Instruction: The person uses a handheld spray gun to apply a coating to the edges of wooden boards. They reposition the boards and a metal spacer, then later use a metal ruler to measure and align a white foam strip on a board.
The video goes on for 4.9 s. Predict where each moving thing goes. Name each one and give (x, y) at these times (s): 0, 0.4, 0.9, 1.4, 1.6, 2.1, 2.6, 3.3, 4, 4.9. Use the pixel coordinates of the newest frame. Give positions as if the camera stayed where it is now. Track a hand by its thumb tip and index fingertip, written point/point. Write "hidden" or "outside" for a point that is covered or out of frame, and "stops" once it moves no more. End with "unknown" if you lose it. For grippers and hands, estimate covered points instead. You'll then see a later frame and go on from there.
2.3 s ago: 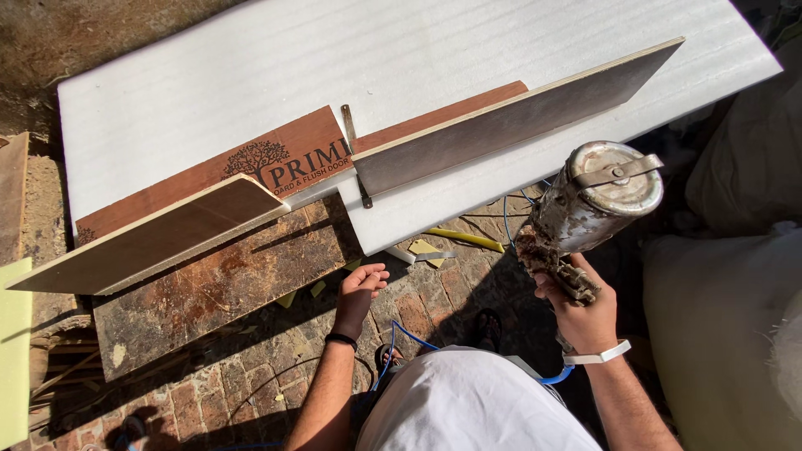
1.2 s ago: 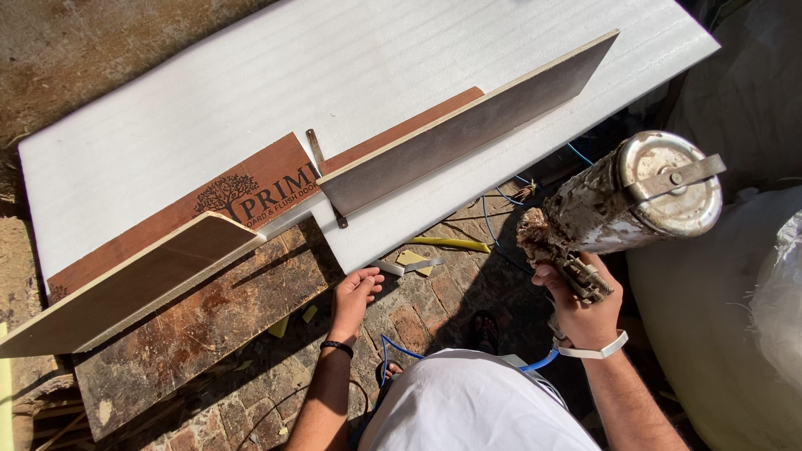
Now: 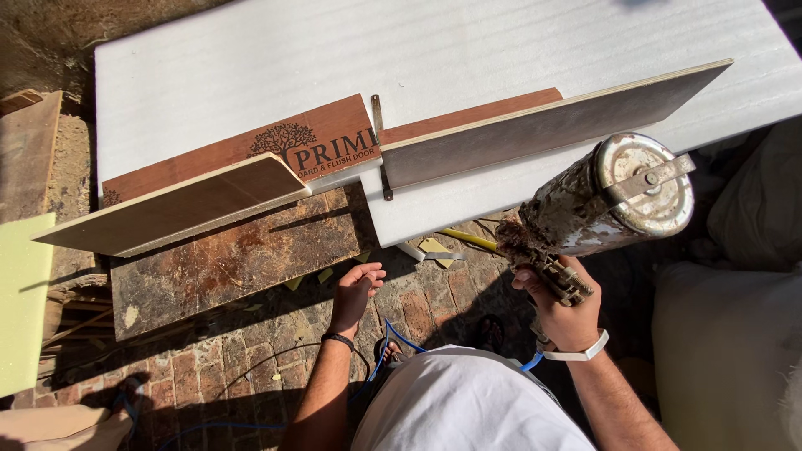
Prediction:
metal spray gun: (586, 213) (574, 206) (669, 206) (750, 198) (785, 179) outside outside outside (702, 182) (553, 207)
left hand: (372, 272)/(380, 265) (368, 276)/(375, 269) (385, 266)/(393, 260) (411, 254)/(418, 250) (425, 252)/(431, 247) (443, 253)/(448, 247) (438, 251)/(443, 247) (440, 255)/(444, 250) (413, 272)/(424, 263) (361, 280)/(367, 271)
right hand: (522, 274)/(528, 264) (514, 272)/(520, 259) (583, 256)/(594, 243) (648, 241)/(659, 230) (677, 225)/(686, 216) (741, 190)/(749, 184) (782, 182)/outside (741, 215)/(763, 197) (645, 234)/(654, 216) (519, 271)/(522, 253)

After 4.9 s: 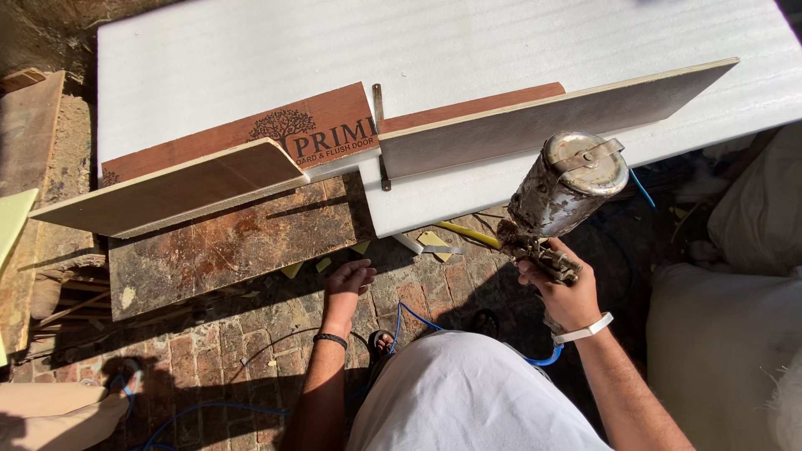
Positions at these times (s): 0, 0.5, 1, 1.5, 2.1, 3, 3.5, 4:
metal spray gun: (558, 203) (561, 210) (552, 196) (546, 200) (577, 202) (643, 211) (669, 214) (691, 228)
left hand: (363, 271)/(369, 263) (363, 271)/(370, 264) (364, 272)/(371, 265) (364, 272)/(371, 265) (371, 268)/(378, 263) (386, 265)/(394, 261) (391, 261)/(398, 257) (398, 258)/(404, 254)
right hand: (521, 266)/(524, 248) (516, 273)/(519, 258) (520, 270)/(524, 246) (516, 275)/(523, 247) (529, 274)/(536, 249) (575, 267)/(581, 254) (595, 270)/(605, 251) (610, 275)/(619, 258)

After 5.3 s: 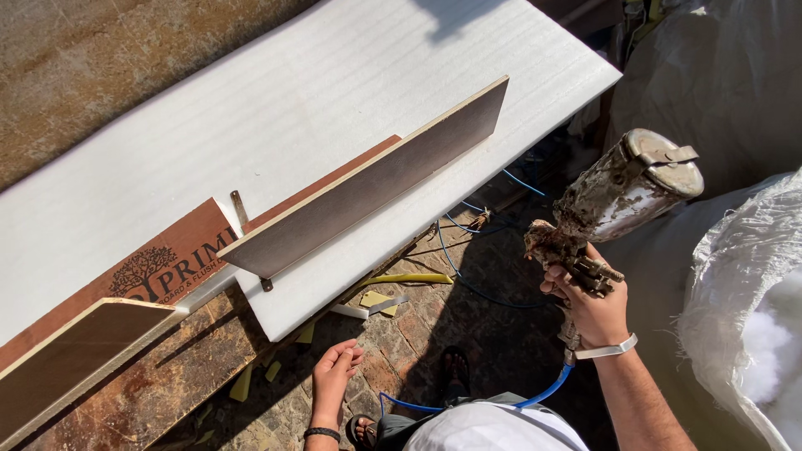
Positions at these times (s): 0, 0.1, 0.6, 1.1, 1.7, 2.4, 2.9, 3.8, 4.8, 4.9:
metal spray gun: (608, 204) (613, 206) (631, 191) (644, 192) (623, 186) (650, 188) (596, 195) (441, 208) (384, 247) (376, 250)
blue air hose: (411, 405) (411, 405) (411, 405) (411, 405) (411, 405) (411, 405) (411, 405) (343, 414) (320, 425) (320, 425)
left hand: (348, 350)/(355, 343) (347, 351)/(354, 343) (352, 347)/(359, 340) (350, 348)/(357, 341) (349, 347)/(357, 340) (347, 347)/(356, 341) (351, 354)/(358, 346) (307, 396)/(313, 385) (254, 402)/(259, 390) (251, 404)/(256, 392)
right hand: (551, 268)/(557, 241) (553, 265)/(559, 242) (563, 249)/(569, 231) (584, 247)/(593, 227) (567, 247)/(576, 221) (585, 245)/(592, 222) (556, 247)/(557, 228) (428, 267)/(428, 249) (372, 318)/(373, 294) (365, 321)/(365, 297)

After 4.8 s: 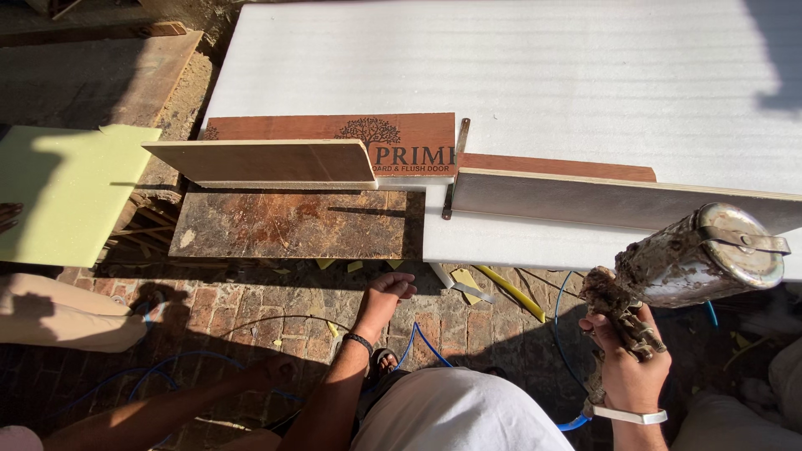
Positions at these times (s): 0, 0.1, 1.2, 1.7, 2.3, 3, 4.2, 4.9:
metal spray gun: (670, 269) (664, 267) (645, 268) (643, 267) (641, 269) (650, 283) (668, 310) (708, 326)
right hand: (598, 314)/(609, 296) (591, 312)/(603, 293) (574, 316)/(585, 299) (573, 317)/(583, 301) (570, 317)/(582, 301) (572, 324)/(584, 310) (577, 337)/(589, 329) (607, 343)/(620, 334)

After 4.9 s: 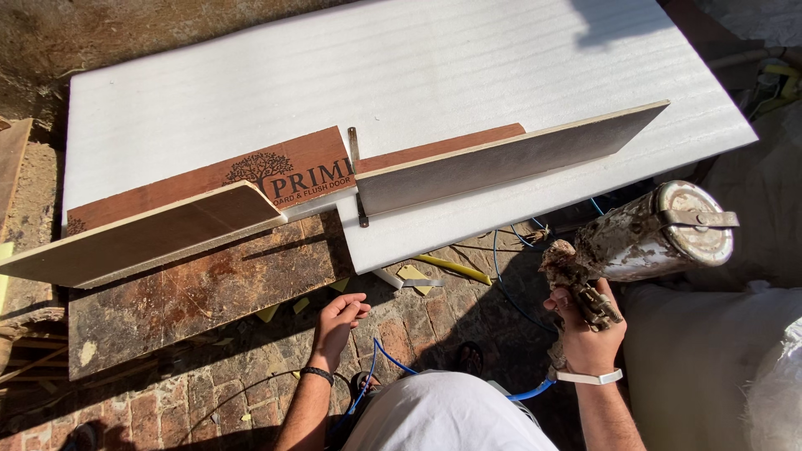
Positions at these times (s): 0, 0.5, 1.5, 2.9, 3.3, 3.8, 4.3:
metal spray gun: (627, 244) (640, 246) (695, 243) (580, 218) (552, 221) (549, 229) (552, 236)
blue air hose: (390, 357) (390, 357) (390, 357) (442, 379) (390, 346) stops
left hand: (357, 303)/(365, 297) (361, 302)/(369, 299) (407, 307)/(414, 302) (393, 345)/(398, 335) (340, 324)/(357, 319) (308, 338)/(324, 333) (323, 323)/(336, 320)
right hand: (560, 290)/(567, 278) (574, 295)/(580, 280) (628, 286)/(633, 274) (556, 281)/(553, 268) (525, 288)/(526, 275) (506, 292)/(511, 280) (515, 299)/(516, 287)

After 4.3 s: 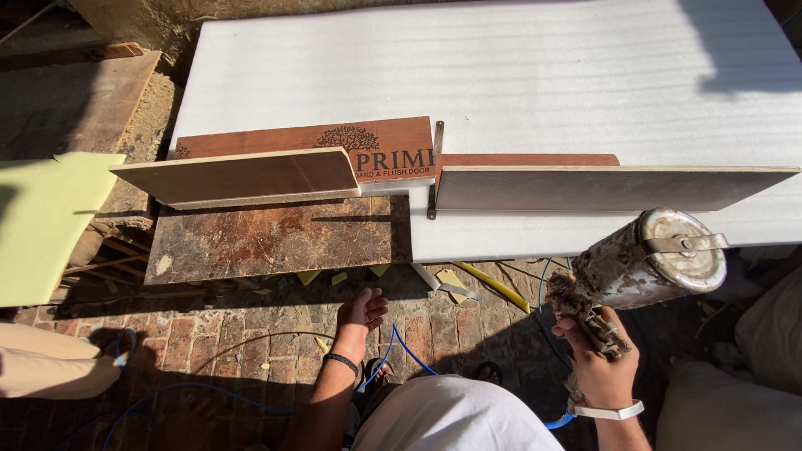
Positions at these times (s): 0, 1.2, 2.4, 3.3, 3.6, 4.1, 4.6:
metal spray gun: (627, 269) (677, 280) (646, 290) (661, 282) (632, 278) (635, 263) (638, 271)
thin metal ruler: (436, 164) (436, 164) (436, 164) (438, 162) (444, 157) (450, 156) (437, 157)
left hand: (365, 291)/(377, 292) (436, 220)/(422, 218) (447, 233)/(434, 226) (426, 226)/(418, 232) (425, 211)/(428, 217) (444, 215)/(446, 220) (418, 219)/(421, 221)
right hand: (568, 322)/(572, 310) (622, 323)/(633, 301) (620, 309)/(610, 299) (611, 324)/(617, 303) (587, 324)/(593, 304) (586, 309)/(589, 295) (590, 319)/(592, 302)

